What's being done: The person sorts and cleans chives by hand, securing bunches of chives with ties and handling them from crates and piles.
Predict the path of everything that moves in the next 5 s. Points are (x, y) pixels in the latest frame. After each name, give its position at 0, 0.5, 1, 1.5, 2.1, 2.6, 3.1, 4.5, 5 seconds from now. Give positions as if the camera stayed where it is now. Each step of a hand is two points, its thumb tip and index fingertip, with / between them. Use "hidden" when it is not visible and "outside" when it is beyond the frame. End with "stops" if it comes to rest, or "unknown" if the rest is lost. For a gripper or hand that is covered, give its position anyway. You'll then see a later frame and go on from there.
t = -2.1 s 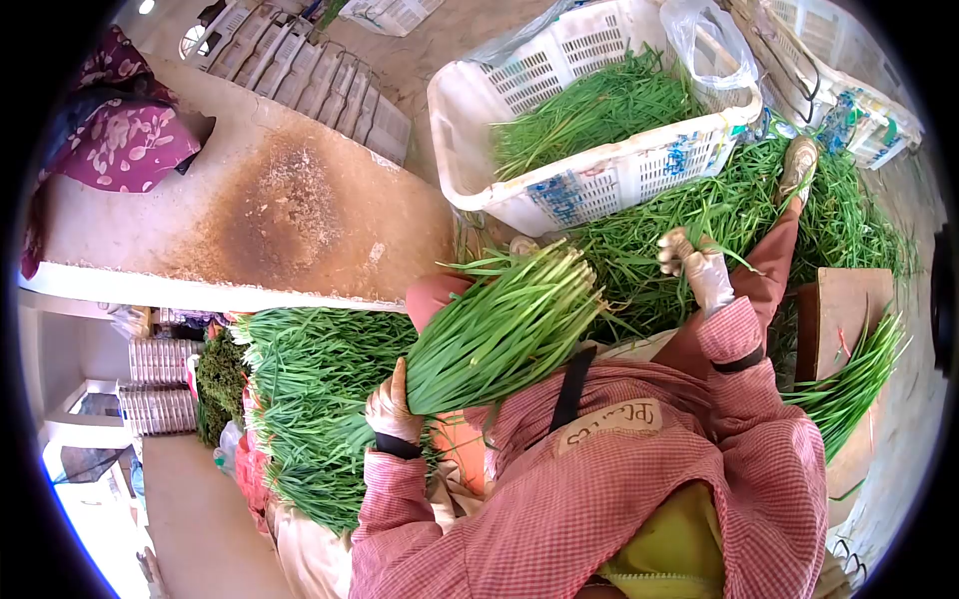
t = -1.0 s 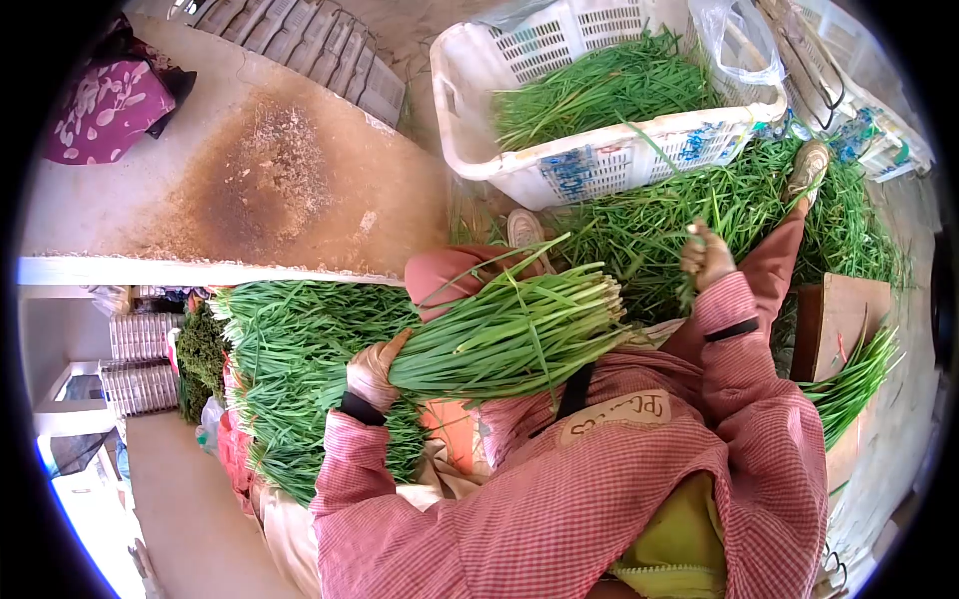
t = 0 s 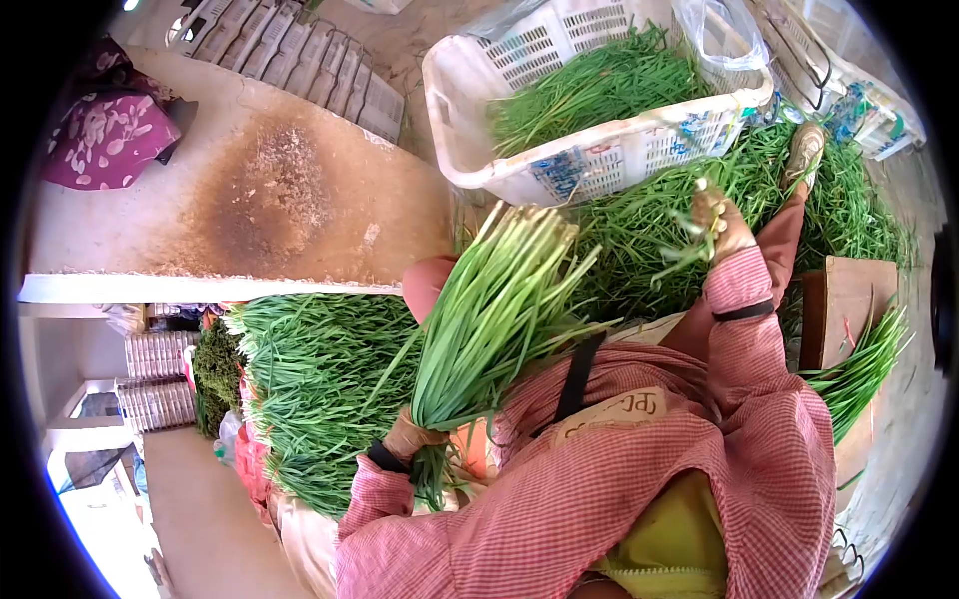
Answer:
bunch of green chives: (491, 317) (509, 321) (515, 333) (533, 324) (531, 309) (521, 291) (538, 278) (640, 313) (631, 302)
left hand: (450, 439)/(452, 413) (469, 425)/(464, 403) (476, 418)/(467, 394) (481, 459)/(495, 441) (485, 442)/(498, 423) (476, 427)/(496, 395) (477, 399)/(489, 367) (604, 401)/(622, 354) (615, 381)/(618, 344)
right hand: (698, 185)/(687, 193) (604, 224)/(591, 236) (515, 347)/(501, 296) (783, 169)/(761, 161) (750, 180)/(749, 181) (715, 227)/(706, 228) (713, 233)/(706, 230) (675, 149)/(635, 159) (674, 234)/(669, 213)

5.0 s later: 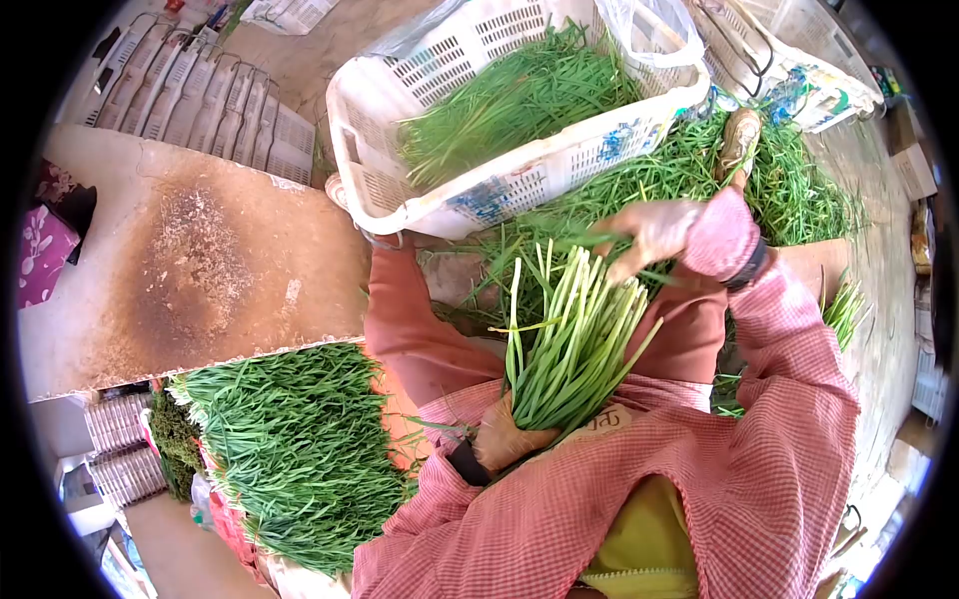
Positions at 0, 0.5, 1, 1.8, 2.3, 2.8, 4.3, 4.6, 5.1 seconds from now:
bunch of green chives: (569, 347) (558, 342) (522, 355) (501, 365) (492, 363) (498, 367) (560, 373) (551, 368) (520, 353)
left hand: (565, 433)/(561, 391) (557, 423)/(539, 383) (499, 404)/(518, 385) (469, 406)/(499, 393) (460, 410)/(486, 389) (478, 420)/(497, 392) (545, 442)/(510, 371) (533, 447)/(530, 409) (472, 426)/(507, 386)
right hand: (610, 276)/(602, 245) (627, 145)/(618, 143) (598, 111)/(591, 105) (614, 266)/(630, 228) (658, 198)/(684, 159) (680, 198)/(710, 155) (590, 336)/(577, 328) (647, 173)/(634, 171) (491, 266)/(486, 263)

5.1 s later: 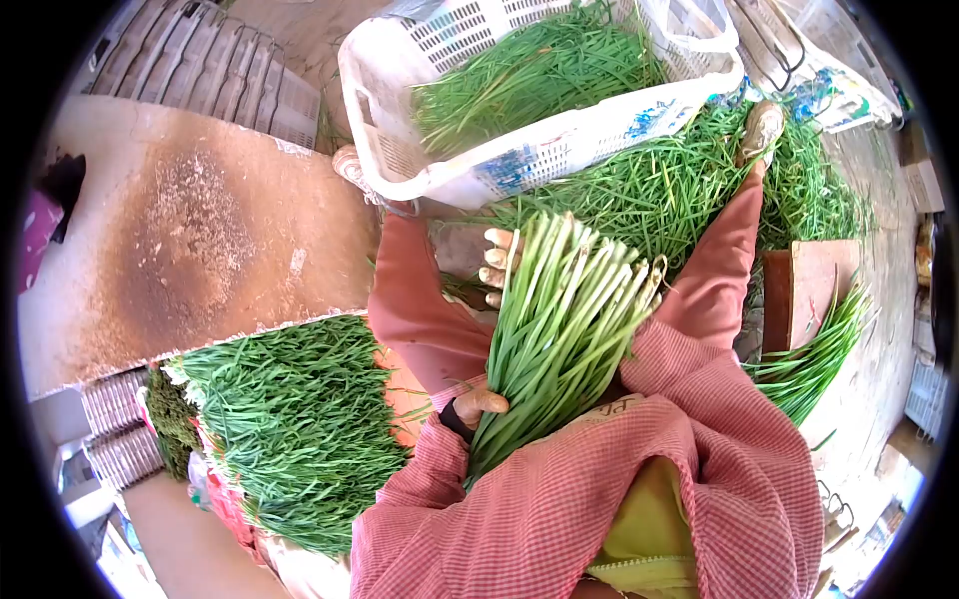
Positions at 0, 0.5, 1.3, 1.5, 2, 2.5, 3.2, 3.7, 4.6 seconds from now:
bunch of green chives: (554, 332) (559, 326) hidden hidden hidden (548, 330) (550, 408) (786, 1) (582, 164)
left hand: (502, 410)/(535, 366) (529, 395)/(565, 360) unknown
right hand: (531, 237)/(519, 234) (717, 104)/(711, 109) (658, 274)/(645, 257) (728, 215)/(725, 212) (720, 199)/(723, 185) (652, 304)/(660, 238) (577, 330)/(563, 233) unknown

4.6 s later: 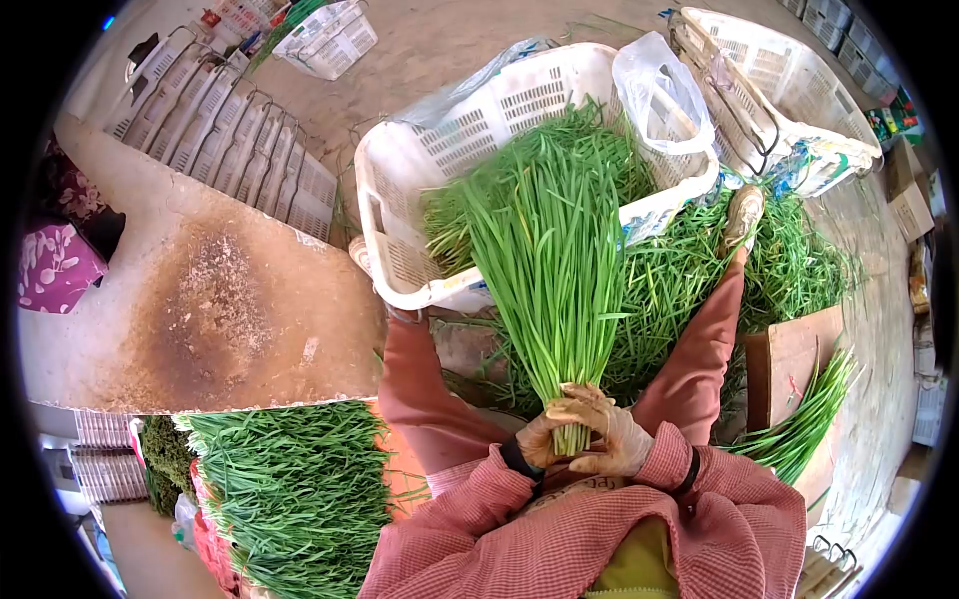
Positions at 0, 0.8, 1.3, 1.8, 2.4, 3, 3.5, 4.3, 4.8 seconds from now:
bunch of green chives: (557, 292) (550, 286) (536, 280) (537, 281) (536, 280) (538, 276) (539, 273) (535, 267) (424, 376)
left hand: (569, 410)/(595, 398) (575, 423)/(585, 411) (584, 408)/(584, 391) (575, 403)/(581, 393) (577, 400)/(581, 398) (578, 400)/(577, 389) (567, 400)/(565, 385) (555, 406)/(547, 383) (276, 355)/(301, 324)
right hand: (566, 465)/(550, 417) (614, 233)/(619, 219) (551, 361)/(592, 300) (583, 330)/(587, 318) (591, 317)/(605, 264) (589, 356)/(580, 332) (582, 454)/(580, 467) (577, 124)/(586, 121) (791, 215)/(799, 176)

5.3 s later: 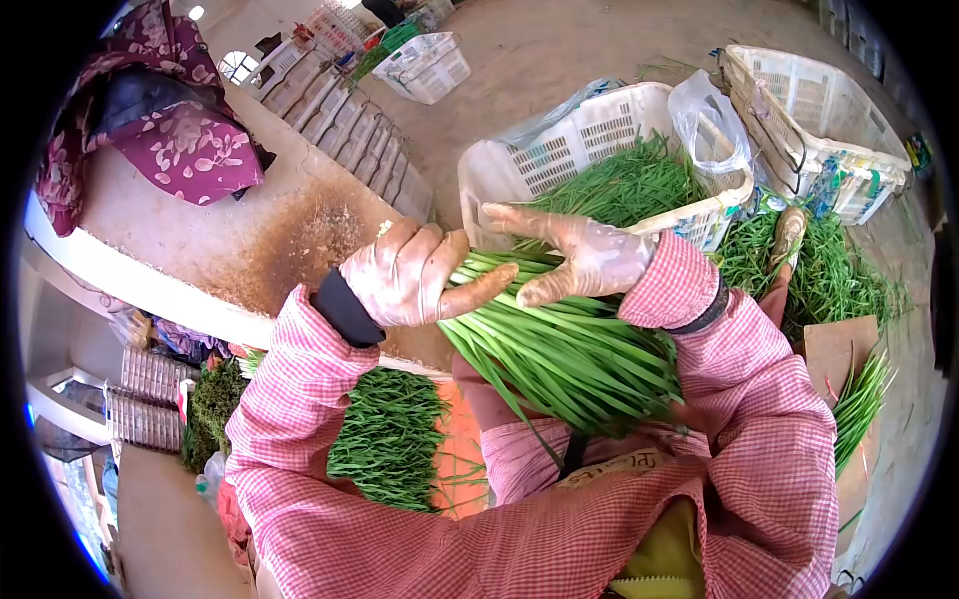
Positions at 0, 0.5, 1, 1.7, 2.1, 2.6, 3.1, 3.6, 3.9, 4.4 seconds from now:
bunch of green chives: (551, 341) (562, 334) (551, 333) (531, 333) (532, 322) (528, 341) (515, 314) (555, 342) (582, 327) (414, 313)
left hand: (451, 266)/(504, 265) (463, 287)/(505, 267) (438, 292)/(472, 264) (434, 306)/(458, 270) (440, 304)/(453, 263) (428, 303)/(452, 281) (399, 282)/(431, 260) (554, 256)/(600, 241) (548, 341)/(563, 306) (382, 307)/(397, 284)
right hand: (533, 310)/(501, 208) (647, 350)/(620, 304) (651, 304)/(652, 290) (601, 309)/(598, 298) (605, 319)/(596, 304) (579, 328)/(566, 317) (714, 276)/(712, 234) (545, 323)/(530, 298) (571, 312)/(561, 292) (391, 319)/(391, 269)

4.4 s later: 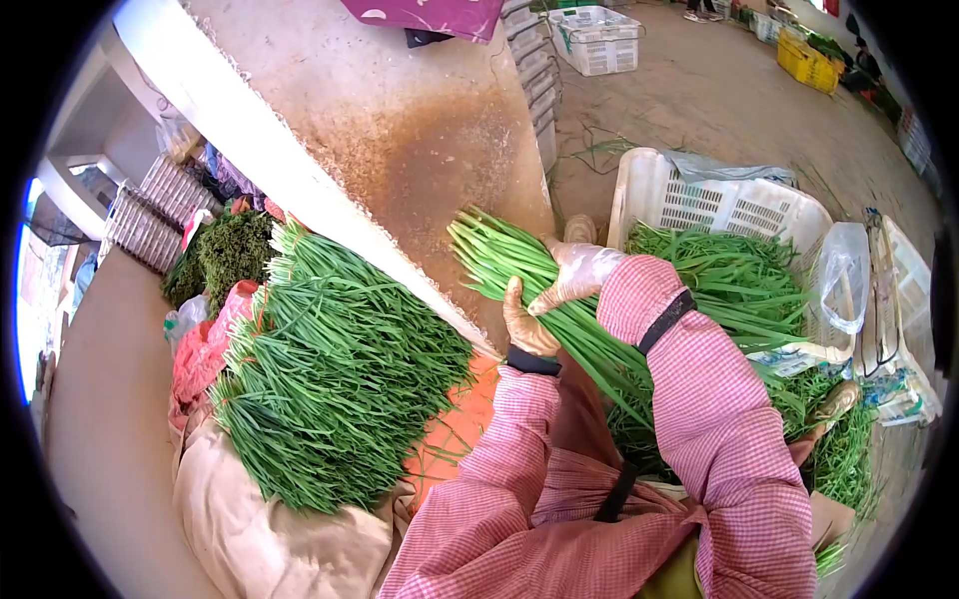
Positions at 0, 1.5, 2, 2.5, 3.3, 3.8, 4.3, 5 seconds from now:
bunch of green chives: (562, 311) (624, 450) (635, 450) (653, 471) (757, 439) hidden (797, 595) (772, 564)
left hand: (528, 285)/(554, 265) (615, 561)/(634, 527) (627, 563)/(646, 529) (624, 566)/(643, 532) (734, 515)/(745, 491) outside (782, 585)/(788, 560) (666, 241)/(653, 218)
right hand: (541, 310)/(552, 243) (770, 430)/(801, 397) (771, 455)/(757, 455) (730, 461)/(722, 444) (781, 484)/(783, 461) unknown

